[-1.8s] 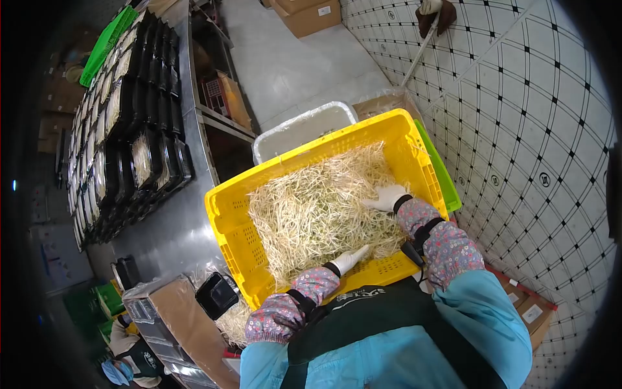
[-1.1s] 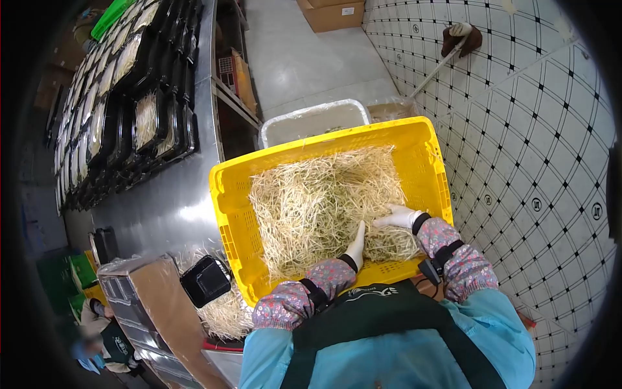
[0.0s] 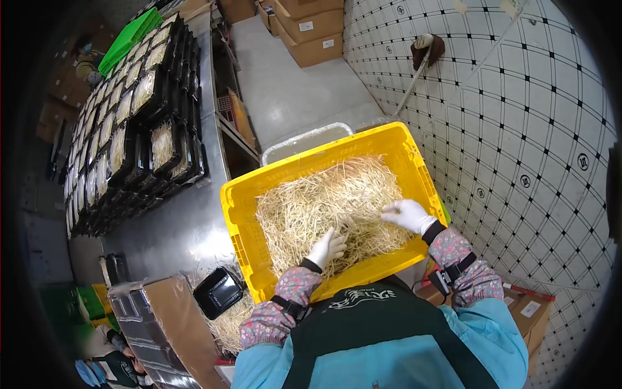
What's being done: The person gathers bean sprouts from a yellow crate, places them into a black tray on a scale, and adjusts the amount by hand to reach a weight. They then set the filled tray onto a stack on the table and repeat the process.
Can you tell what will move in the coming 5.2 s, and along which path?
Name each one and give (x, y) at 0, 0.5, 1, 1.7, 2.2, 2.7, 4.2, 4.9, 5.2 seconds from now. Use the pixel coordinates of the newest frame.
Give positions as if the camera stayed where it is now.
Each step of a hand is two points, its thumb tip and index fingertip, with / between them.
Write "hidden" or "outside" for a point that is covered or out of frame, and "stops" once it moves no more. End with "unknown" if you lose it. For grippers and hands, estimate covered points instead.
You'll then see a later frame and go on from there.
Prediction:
bunch of bean sprouts: hidden (355, 179) (358, 163) (295, 218) (303, 221) (294, 216) (306, 232) (307, 227) (312, 216)
left hand: (331, 227)/(337, 232) (275, 249)/(280, 243) (277, 243)/(278, 242) (298, 226)/(299, 223) (292, 243)/(287, 236) (286, 225)/(289, 226) (305, 250)/(293, 239) (313, 246)/(297, 206) (313, 237)/(294, 205)
right hand: (383, 219)/(386, 211) (350, 199)/(361, 157) (371, 176)/(371, 157) (304, 233)/(309, 208) (325, 212)/(333, 189) (298, 227)/(307, 206) (322, 232)/(305, 212) (327, 238)/(297, 205) (334, 222)/(316, 196)

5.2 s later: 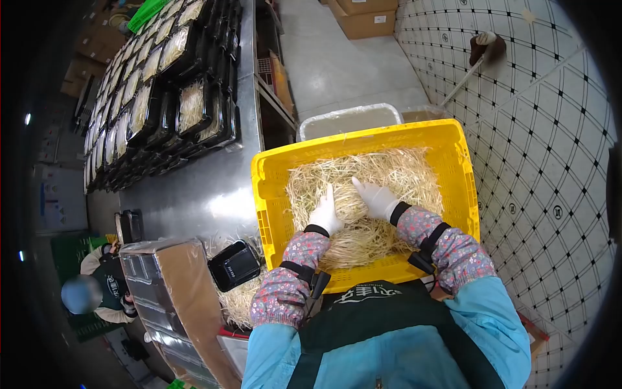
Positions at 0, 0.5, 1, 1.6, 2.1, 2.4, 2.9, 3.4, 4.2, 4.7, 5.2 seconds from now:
black plastic tray: (234, 265) (234, 265) (234, 265) (234, 265) (235, 263) (221, 284) (214, 354) (232, 373) (233, 379) stops
bunch of bean sprouts: (347, 201) (349, 226) (331, 228) (326, 224) (332, 222) (346, 214) (284, 250) (230, 372) (235, 369) (233, 369) (236, 374)
left hand: (344, 224)/(329, 186) (330, 238)/(332, 221) (295, 251)/(290, 239) (208, 288)/(202, 288) (224, 278)/(223, 279) (209, 297)/(209, 300) (219, 335)/(195, 339) (237, 374)/(229, 369) (239, 375)/(226, 375) (241, 377)/(229, 377) outside
right hand: (368, 212)/(355, 182) (374, 177)/(375, 170) (329, 216)/(333, 180) (342, 238)/(328, 198) (349, 235)/(335, 198) (367, 234)/(351, 192) (311, 259)/(286, 237) (236, 371)/(221, 376) (238, 358)/(221, 355) (209, 356)/(208, 352) (230, 316)/(207, 309)

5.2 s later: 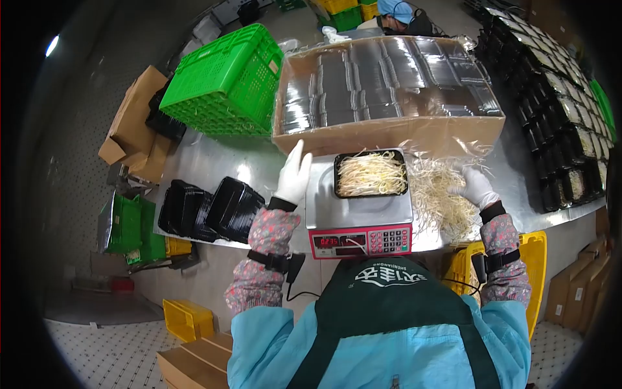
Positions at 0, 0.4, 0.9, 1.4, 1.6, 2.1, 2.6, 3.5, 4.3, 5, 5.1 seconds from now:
bunch of bean sprouts: (370, 174) (381, 175) (377, 175) (372, 176) (377, 177) (386, 177) (386, 174) (371, 174) (385, 178) (371, 176) (371, 176)
left hand: (309, 157)/(300, 142) (377, 185)/(370, 159) (371, 187)/(352, 151) (337, 184)/(327, 158) (373, 178)/(371, 159) (375, 172)/(375, 161) (369, 171)/(368, 155) (314, 163)/(309, 147) (378, 179)/(379, 157) (351, 167)/(346, 148) (325, 171)/(320, 153)
right hand: (451, 191)/(456, 162) (401, 180)/(404, 178) (406, 146)/(408, 144) (407, 158)/(402, 142) (369, 171)/(376, 163) (427, 171)/(430, 152) (455, 189)/(459, 185) (408, 154)/(402, 134) (390, 166)/(387, 168) (441, 113)/(444, 100) (443, 110)/(442, 108)

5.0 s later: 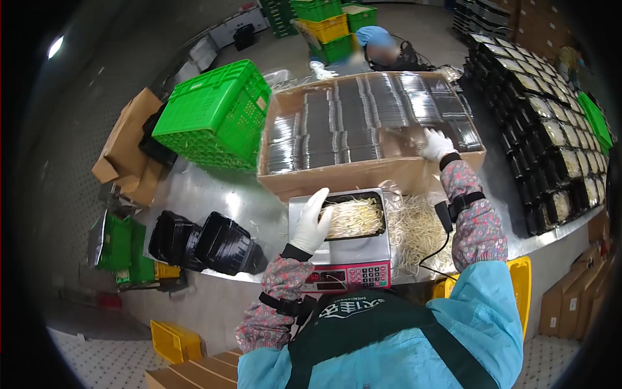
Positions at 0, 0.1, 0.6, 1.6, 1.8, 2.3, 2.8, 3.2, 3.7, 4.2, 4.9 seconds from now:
black plastic tray: (351, 216) (351, 216) (351, 216) (351, 216) (350, 217) (354, 213) (477, 231) (569, 205) (573, 202) (573, 202) hidden
clear plastic lid: hidden hidden (440, 136) (349, 216) (350, 216) (354, 212) (480, 231) (571, 203) (575, 201) (575, 201) hidden
bunch of bean sprouts: (353, 217) (353, 217) (353, 217) (353, 217) (350, 218) (354, 214) (476, 232) (570, 204) (574, 201) (574, 201) hidden
left hand: (329, 211)/(325, 193) (305, 214)/(300, 198) (298, 226)/(292, 211) (322, 210)/(324, 203) (322, 208)/(321, 201) (327, 236)/(322, 232) (419, 216)/(423, 201) (414, 204)/(418, 197) unknown
right hand: (420, 152)/(424, 138) (422, 149)/(422, 146) (446, 126)/(443, 115) (372, 194)/(372, 197) (371, 194)/(372, 196) (382, 228)/(393, 226) (497, 241)/(494, 236) (571, 217)/(570, 219) unknown

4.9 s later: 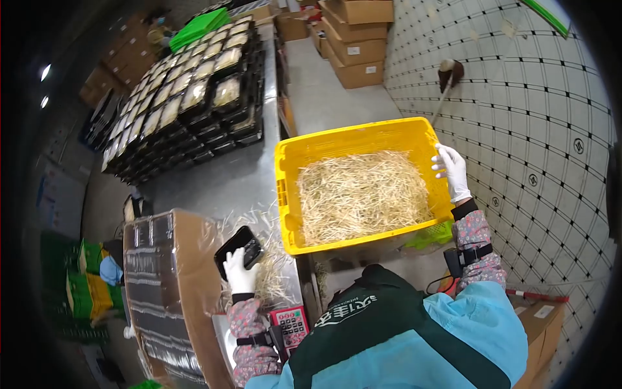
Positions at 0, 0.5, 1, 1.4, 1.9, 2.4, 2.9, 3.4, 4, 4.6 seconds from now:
bunch of bean sprouts: hidden (398, 159) (395, 157) (347, 186) (343, 189) (346, 195) (341, 179) (347, 173) (351, 192) (347, 182)
left hand: (252, 263)/(242, 251) (320, 209)/(316, 202) (315, 206)/(314, 202) (326, 186)/(333, 195) (334, 203)/(332, 199) (332, 206)/(331, 203) (343, 189)/(339, 191) (336, 168)/(324, 159) (348, 213)/(335, 191) (348, 215)/(350, 189)
right hand: (441, 150)/(436, 146) (388, 173)/(407, 152) (400, 168)/(401, 159) (365, 189)/(371, 165) (361, 190)/(360, 183) (360, 197)/(368, 186) (343, 180)/(347, 170) (348, 157)/(354, 153) (367, 198)/(356, 176) (356, 187)/(343, 164)

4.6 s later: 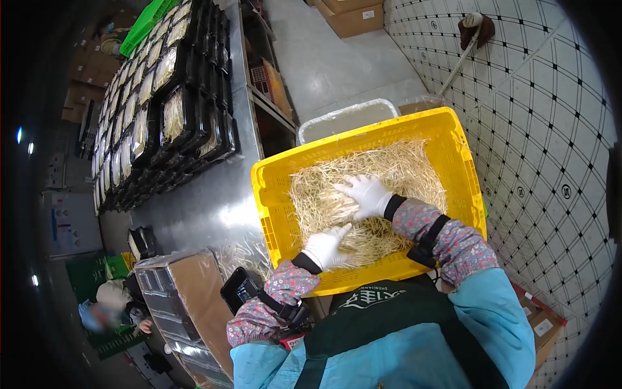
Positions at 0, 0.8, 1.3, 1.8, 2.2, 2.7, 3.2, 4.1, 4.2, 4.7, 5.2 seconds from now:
black plastic tray: (240, 291) (240, 291) (240, 291) (240, 291) (240, 291) (240, 291) (240, 291) (240, 291) (242, 289) (241, 299) (244, 314)
bunch of bean sprouts: (345, 214) (344, 219) (336, 215) (329, 227) (332, 243) (333, 208) (342, 205) (332, 211) (332, 219) (343, 206) (256, 313)
left hand: (347, 260)/(349, 224) (325, 231)/(328, 217) (317, 249)/(304, 232) (299, 276)/(290, 261) (332, 269)/(318, 231) (316, 248)/(316, 247) (337, 238)/(320, 225) (218, 302)/(203, 306) (227, 303)/(217, 312) (228, 320)/(227, 319) (255, 325)/(231, 325)
right hand: (357, 217)/(339, 186) (385, 176)/(389, 169) (351, 197)/(347, 171) (350, 236)/(330, 200) (354, 266)/(323, 231) (351, 212)/(340, 171) (336, 195)/(346, 162) (348, 227)/(339, 188) (351, 232)/(337, 200) (364, 222)/(347, 179) (272, 317)/(248, 311)

